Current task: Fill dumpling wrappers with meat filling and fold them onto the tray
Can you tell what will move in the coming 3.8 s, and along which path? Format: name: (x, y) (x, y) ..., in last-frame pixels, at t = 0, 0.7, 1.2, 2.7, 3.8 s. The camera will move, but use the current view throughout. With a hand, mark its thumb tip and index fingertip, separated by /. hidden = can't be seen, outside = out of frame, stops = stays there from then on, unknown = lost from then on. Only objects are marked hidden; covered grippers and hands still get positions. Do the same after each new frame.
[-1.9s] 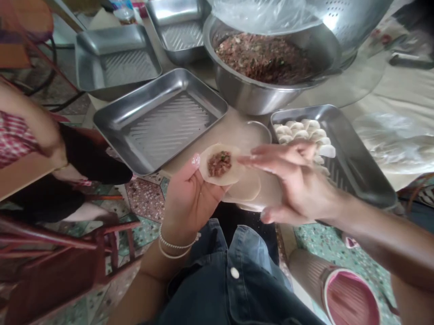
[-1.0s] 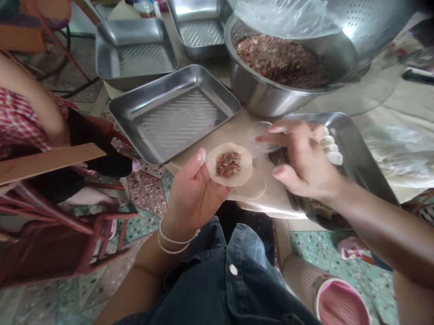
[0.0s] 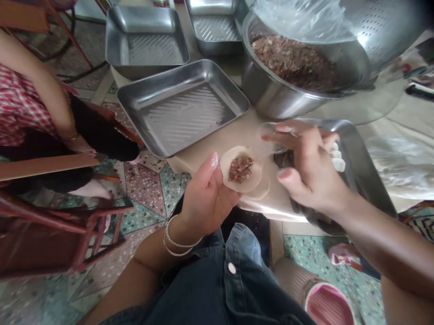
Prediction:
meat-filled dumpling wrapper: (241, 169) (249, 174) (243, 169) (271, 191) (270, 175)
left hand: (218, 152)/(258, 147) (222, 152)/(262, 150) (217, 150)/(254, 148) (249, 162)/(292, 172) (250, 159)/(286, 151)
right hand: (276, 181)/(271, 135) (279, 195)/(275, 149) (292, 240)/(266, 162) (287, 212)/(281, 215) (275, 183)/(281, 178)

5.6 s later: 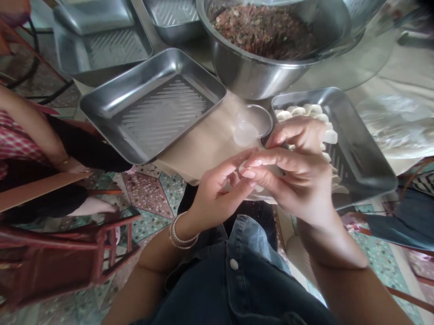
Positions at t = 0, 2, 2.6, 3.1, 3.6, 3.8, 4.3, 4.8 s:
meat-filled dumpling wrapper: (244, 170) (236, 170) (243, 171) (241, 182) (238, 179) (242, 186) (249, 197) hidden
left hand: (256, 180)/(257, 152) (233, 161)/(248, 160) (245, 171)/(252, 163) (223, 155)/(246, 144) (229, 156)/(257, 150) (233, 161)/(266, 154) (244, 164)/(277, 174) (233, 161)/(258, 150)
right hand: (248, 167)/(243, 164) (231, 231)/(252, 155) (244, 197)/(260, 151) (255, 178)/(251, 169) (252, 192)/(258, 177) (249, 200)/(261, 173) (247, 212)/(241, 208) unknown

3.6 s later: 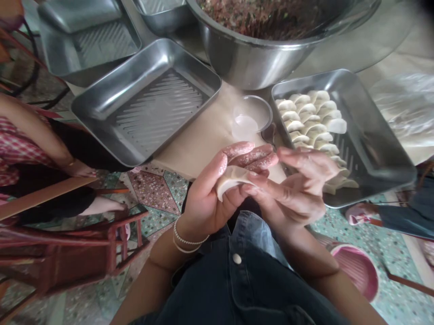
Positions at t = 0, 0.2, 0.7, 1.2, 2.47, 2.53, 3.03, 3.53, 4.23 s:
meat-filled dumpling wrapper: (235, 179) (238, 187) (248, 197) hidden (338, 129) (338, 129) (344, 136) stops
round dumpling wrapper: hidden hidden (244, 166) (244, 166) (244, 166) (244, 166) (244, 166) (242, 163) (219, 147)
left hand: (223, 155)/(252, 148) (227, 161)/(262, 151) (239, 163)/(276, 173) (228, 160)/(255, 147) (226, 160)/(227, 143) (225, 160)/(227, 143) (231, 164)/(233, 150) (232, 167)/(237, 158) (214, 145)/(219, 132)
right hand: (249, 192)/(255, 177) (246, 202)/(256, 173) (245, 214)/(237, 211) unknown

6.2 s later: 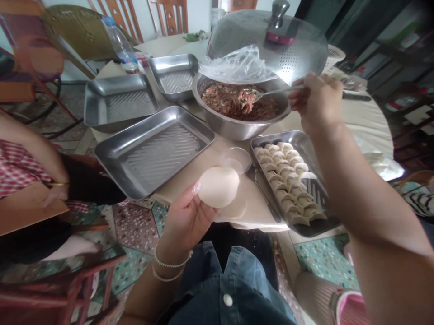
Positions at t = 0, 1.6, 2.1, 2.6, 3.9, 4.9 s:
round dumpling wrapper: (218, 187) (231, 197) (227, 197) (232, 205) (215, 192) (222, 201)
long metal spoon: (270, 93) hidden hidden (278, 111) (271, 126) (271, 126)
left hand: (199, 179)/(213, 162) (216, 184)/(238, 177) (215, 184)/(238, 181) (216, 188)/(240, 181) (202, 180)/(222, 175) (207, 184)/(230, 179)

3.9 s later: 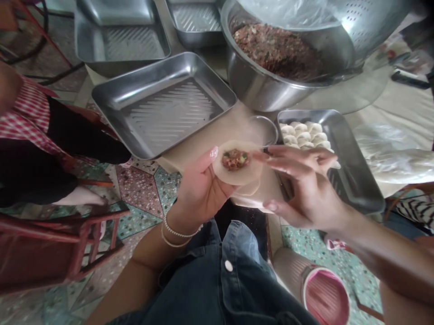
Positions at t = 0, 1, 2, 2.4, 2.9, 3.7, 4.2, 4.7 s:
round dumpling wrapper: (237, 162) (245, 173) (235, 168) (243, 173) (259, 189) (252, 197) (261, 170) (260, 186)
left hand: (218, 148)/(244, 145) (224, 153)/(254, 150) (204, 146)/(250, 143) (213, 149)/(258, 151) (231, 160)/(278, 169) (244, 167)/(286, 164) (238, 168)/(272, 148) (241, 173)/(279, 164)
right hand: (261, 204)/(264, 167) (278, 199)/(251, 153) (248, 263)/(232, 205) (262, 248)/(258, 222) (263, 212)/(264, 219) (259, 194)/(262, 177) (276, 179)/(278, 174) (267, 183)/(274, 167)

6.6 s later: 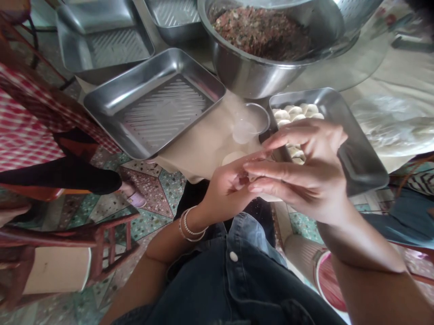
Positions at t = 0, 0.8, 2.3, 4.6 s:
round dumpling wrapper: (248, 179) (248, 166) (262, 175) (330, 154)
left hand: (266, 182)/(275, 154) (244, 162)/(251, 161) (260, 178)/(264, 146) (234, 169)/(253, 164)
right hand: (255, 181)/(249, 170) (237, 219)/(263, 147) (266, 187)/(272, 166) (334, 151)/(329, 147)

